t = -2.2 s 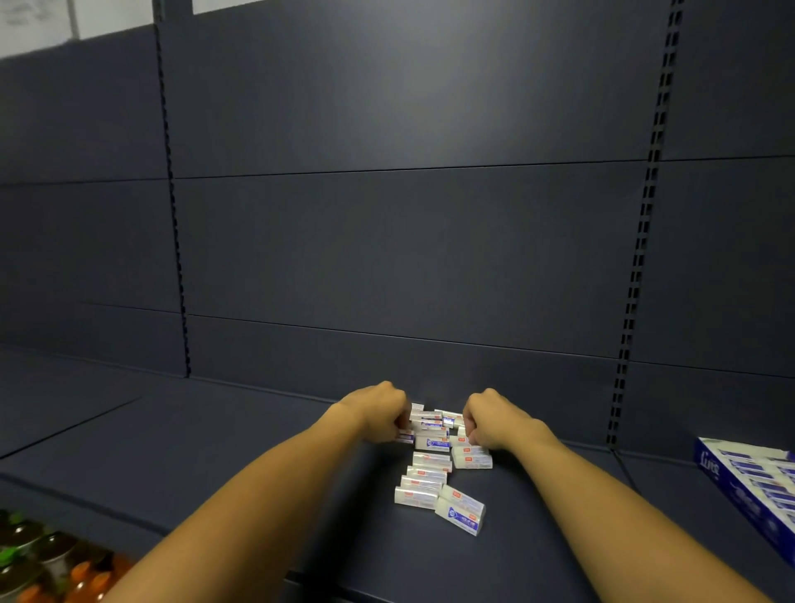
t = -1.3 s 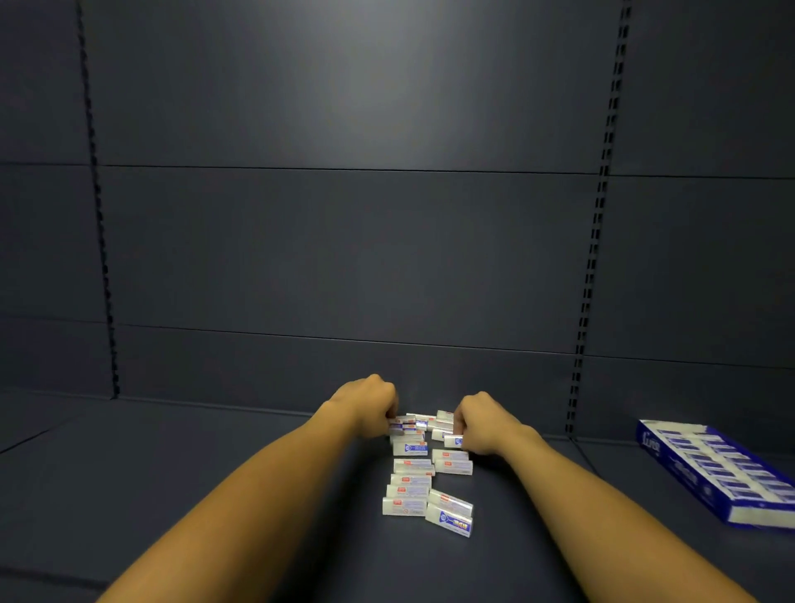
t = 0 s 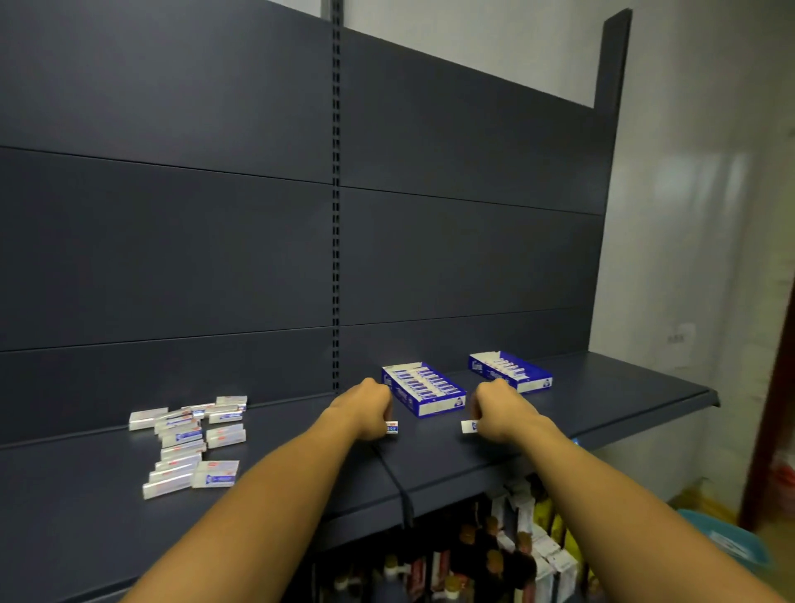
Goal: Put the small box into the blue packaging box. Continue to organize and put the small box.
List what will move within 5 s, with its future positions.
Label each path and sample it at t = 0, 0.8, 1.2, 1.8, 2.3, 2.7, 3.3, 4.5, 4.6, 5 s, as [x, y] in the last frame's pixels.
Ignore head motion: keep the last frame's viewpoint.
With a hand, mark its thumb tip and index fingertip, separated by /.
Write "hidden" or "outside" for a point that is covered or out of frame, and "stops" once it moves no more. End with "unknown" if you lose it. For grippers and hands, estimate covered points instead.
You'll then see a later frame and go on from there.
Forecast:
small white box with blue label: [391, 428] [525, 455] [545, 439] [529, 382] [516, 370] [508, 366] [504, 365] [506, 380] stops
small white box with blue label: [470, 426] [606, 477] [634, 462] [597, 397] [566, 374] [539, 361] [512, 364] [514, 373] stops
left hand: [376, 424]/[381, 423] [515, 452]/[516, 443] [536, 437]/[537, 430] [526, 383]/[521, 372] [513, 369]/[510, 360] [504, 361]/[503, 357] [500, 363]/[499, 360] [502, 375]/[499, 373] stops
right hand: [478, 425]/[477, 418] [620, 477]/[610, 460] [657, 464]/[641, 459] [612, 396]/[604, 397] [571, 375]/[569, 373] [544, 362]/[540, 360] [518, 364]/[508, 360] [519, 372]/[509, 368] stops

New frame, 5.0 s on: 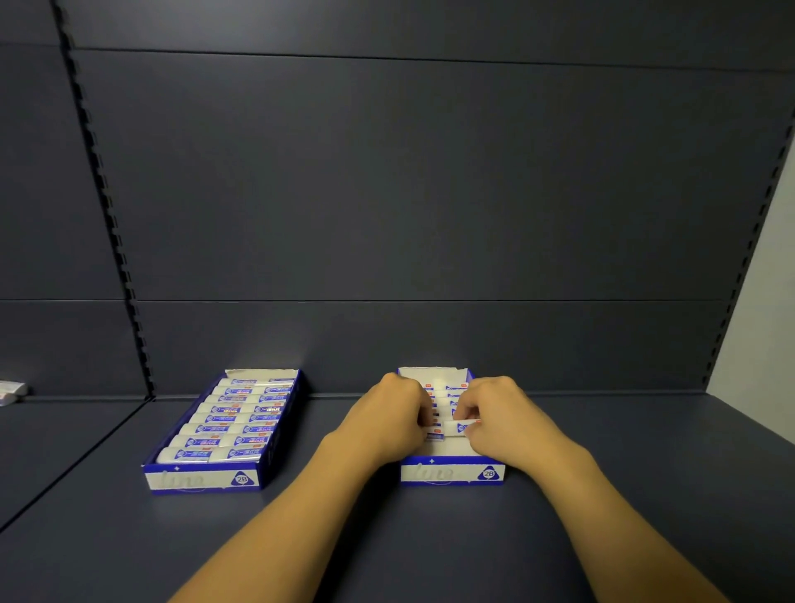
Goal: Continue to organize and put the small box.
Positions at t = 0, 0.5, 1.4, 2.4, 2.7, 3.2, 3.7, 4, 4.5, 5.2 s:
left hand: [425, 421]/[426, 417] [424, 424]/[435, 411] [326, 398]/[336, 392] outside outside outside outside outside outside outside
right hand: [469, 430]/[456, 419] [469, 425]/[454, 417] [410, 393]/[403, 387] [43, 522]/[56, 502] outside outside outside outside outside outside

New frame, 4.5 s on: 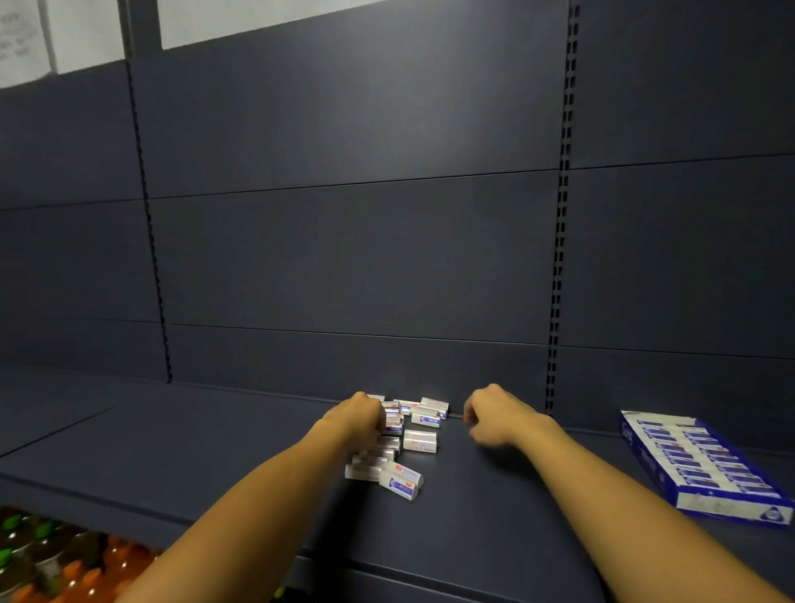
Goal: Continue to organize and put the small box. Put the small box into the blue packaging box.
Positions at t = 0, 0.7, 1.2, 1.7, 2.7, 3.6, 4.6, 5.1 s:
small white box with blue label: hidden hidden [364, 421] [356, 427] [461, 441] [681, 537] outside outside
small white box with blue label: [420, 436] [420, 436] [420, 436] [416, 435] [521, 459] outside outside outside
left hand: [366, 428]/[379, 430] [373, 429]/[384, 426] [349, 420]/[360, 412] [343, 425]/[349, 420] [447, 437]/[454, 437] [656, 526]/[662, 525] outside outside
right hand: [484, 427]/[472, 427] [475, 422]/[464, 424] [428, 430]/[424, 419] [437, 431]/[426, 434] [534, 482]/[529, 463] outside outside outside

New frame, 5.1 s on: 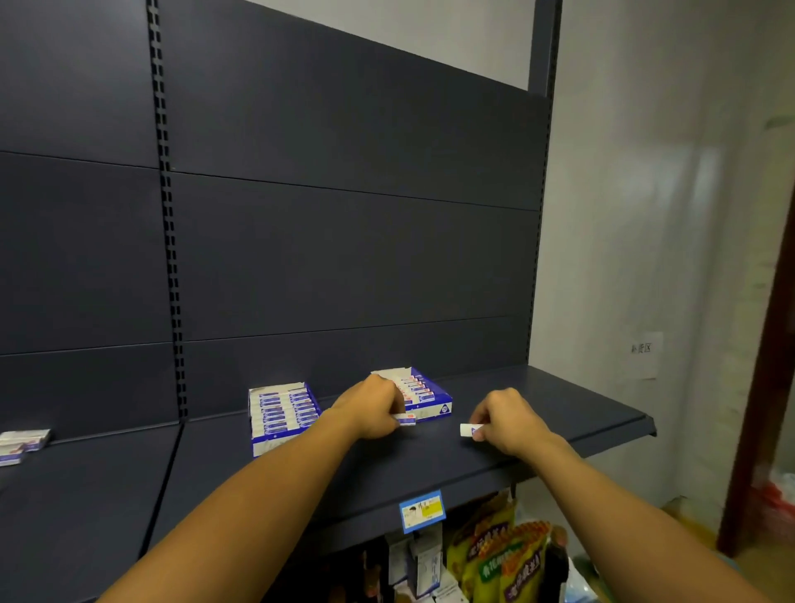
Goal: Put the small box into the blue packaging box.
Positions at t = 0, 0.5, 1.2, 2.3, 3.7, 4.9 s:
small white box with blue label: [405, 419] [397, 392] [407, 391] [408, 403] stops
small white box with blue label: [471, 430] [445, 395] [422, 381] [421, 391] [422, 403] hidden
left hand: [396, 421]/[398, 414] [390, 393]/[394, 384] [398, 393]/[403, 389] [399, 398]/[405, 392] [403, 404]/[401, 397] [403, 403]/[395, 397]
right hand: [474, 435]/[471, 426] [447, 398]/[443, 391] [422, 386]/[417, 379] [420, 391]/[415, 385] [423, 405]/[419, 398] [421, 394]/[416, 389]

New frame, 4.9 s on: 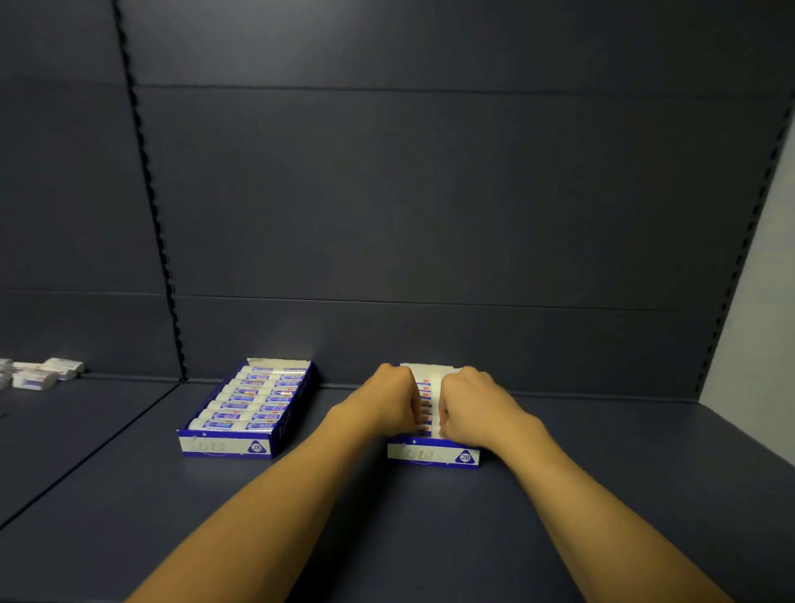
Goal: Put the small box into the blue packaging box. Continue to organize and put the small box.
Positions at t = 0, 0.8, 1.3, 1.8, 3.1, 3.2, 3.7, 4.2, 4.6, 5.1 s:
left hand: [416, 423]/[412, 410] [280, 410]/[293, 398] [52, 452]/[77, 439] outside outside outside outside outside outside outside
right hand: [444, 417]/[443, 406] [427, 403]/[429, 403] [243, 442]/[252, 431] [20, 499]/[41, 480] outside outside outside outside outside outside

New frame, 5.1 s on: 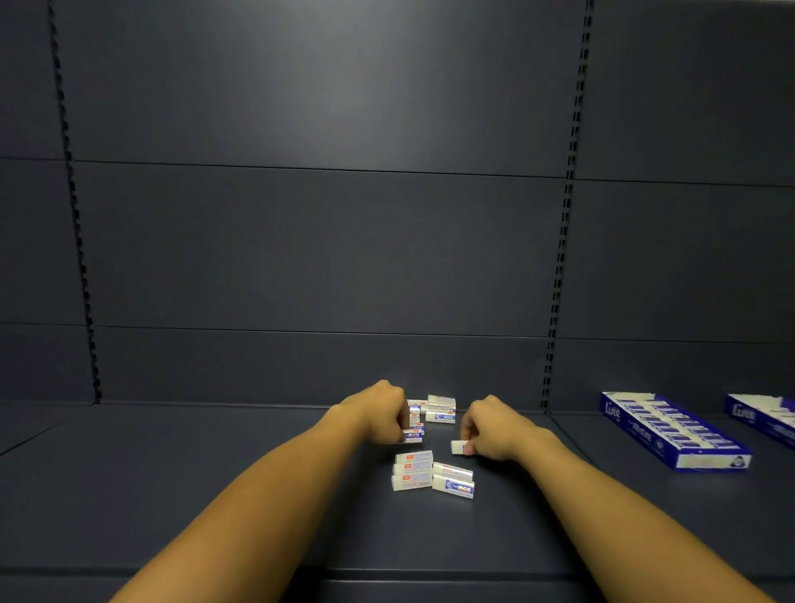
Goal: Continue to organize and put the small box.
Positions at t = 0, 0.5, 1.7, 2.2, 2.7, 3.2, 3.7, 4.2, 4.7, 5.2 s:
small white box with blue label: [411, 436] [495, 431] outside outside outside outside outside outside outside outside
small white box with blue label: [462, 448] [575, 442] outside outside outside outside outside outside outside outside
left hand: [401, 434]/[401, 429] [480, 428]/[481, 424] outside outside outside outside outside outside outside outside
right hand: [467, 450]/[467, 445] [580, 444]/[581, 444] outside outside outside outside outside outside outside outside

